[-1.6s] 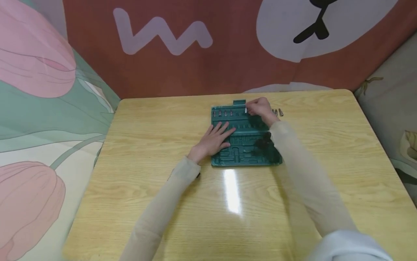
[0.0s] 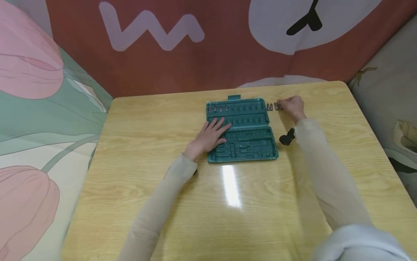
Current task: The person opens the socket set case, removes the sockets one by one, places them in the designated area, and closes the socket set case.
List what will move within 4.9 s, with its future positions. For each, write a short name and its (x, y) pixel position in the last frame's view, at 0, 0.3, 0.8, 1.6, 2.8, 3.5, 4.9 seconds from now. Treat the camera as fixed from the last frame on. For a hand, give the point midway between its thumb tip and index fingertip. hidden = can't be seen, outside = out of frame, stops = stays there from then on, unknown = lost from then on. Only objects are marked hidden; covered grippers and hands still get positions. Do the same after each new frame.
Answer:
small metal socket: (226, 109) (226, 109) (226, 109) (226, 109) (226, 109) (228, 106) (284, 106)
right hand: (282, 105) (289, 105) (289, 105) (236, 101) (228, 109) (231, 101) (285, 104)

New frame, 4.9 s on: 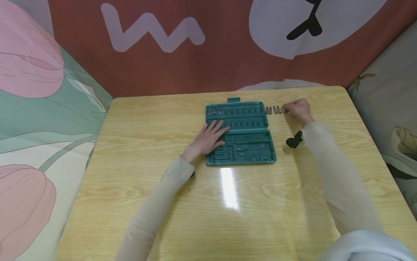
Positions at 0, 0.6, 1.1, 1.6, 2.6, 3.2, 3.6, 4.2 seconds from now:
small metal socket: (220, 112) (220, 112) (220, 112) (220, 112) (220, 112) (221, 108) (224, 108) (261, 107)
right hand: (285, 108) (285, 106) (284, 108) (261, 103) (223, 111) (224, 104) (227, 103) (264, 102)

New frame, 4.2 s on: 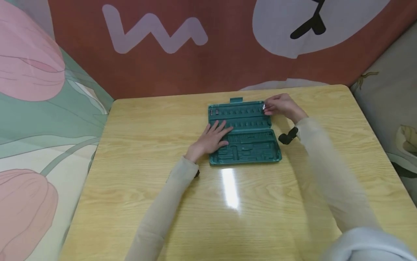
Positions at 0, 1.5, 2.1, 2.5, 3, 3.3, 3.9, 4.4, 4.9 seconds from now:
small metal socket: (264, 107) (290, 108) stops
small metal socket: (217, 112) (217, 112) (217, 112) (217, 112) (217, 112) (217, 111) (219, 111) (251, 105) (285, 105)
right hand: (267, 102) (295, 104) (246, 101) (220, 110) (218, 111) (218, 107) (221, 106) (253, 99) (288, 100)

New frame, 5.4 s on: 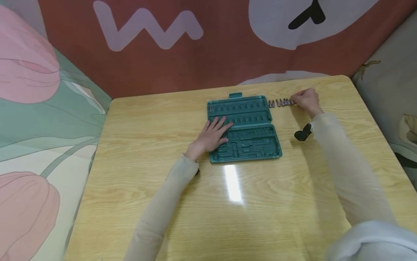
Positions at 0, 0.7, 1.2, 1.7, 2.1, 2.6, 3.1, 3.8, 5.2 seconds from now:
small metal socket: (210, 109) (210, 109) (210, 109) (210, 109) (210, 109) (210, 109) (210, 109) (212, 107) (266, 94)
right hand: (294, 99) (293, 98) (293, 98) (275, 84) (234, 95) (213, 104) (211, 105) (213, 102) (269, 92)

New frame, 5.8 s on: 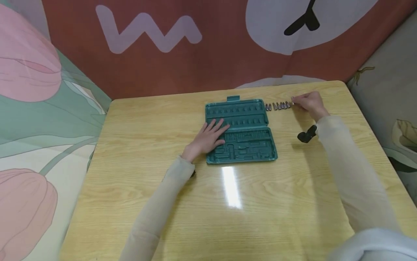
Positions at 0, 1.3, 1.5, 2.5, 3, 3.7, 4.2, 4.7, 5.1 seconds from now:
right hand: (293, 98) (295, 101) (295, 102) (272, 114) (266, 116) (266, 112) (268, 104) (270, 118) (269, 125)

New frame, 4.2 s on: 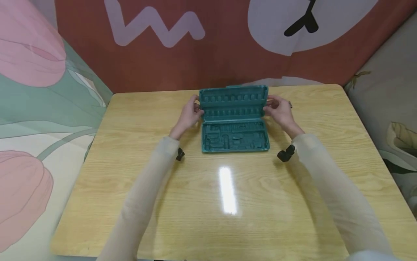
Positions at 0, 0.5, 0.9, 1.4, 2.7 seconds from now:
green plastic socket set case: (234, 120) (235, 130) (235, 132) (234, 134) (233, 124)
left hand: (204, 105) (202, 119) (206, 128) (210, 131) (229, 127)
right hand: (267, 103) (268, 116) (267, 123) (260, 132) (241, 128)

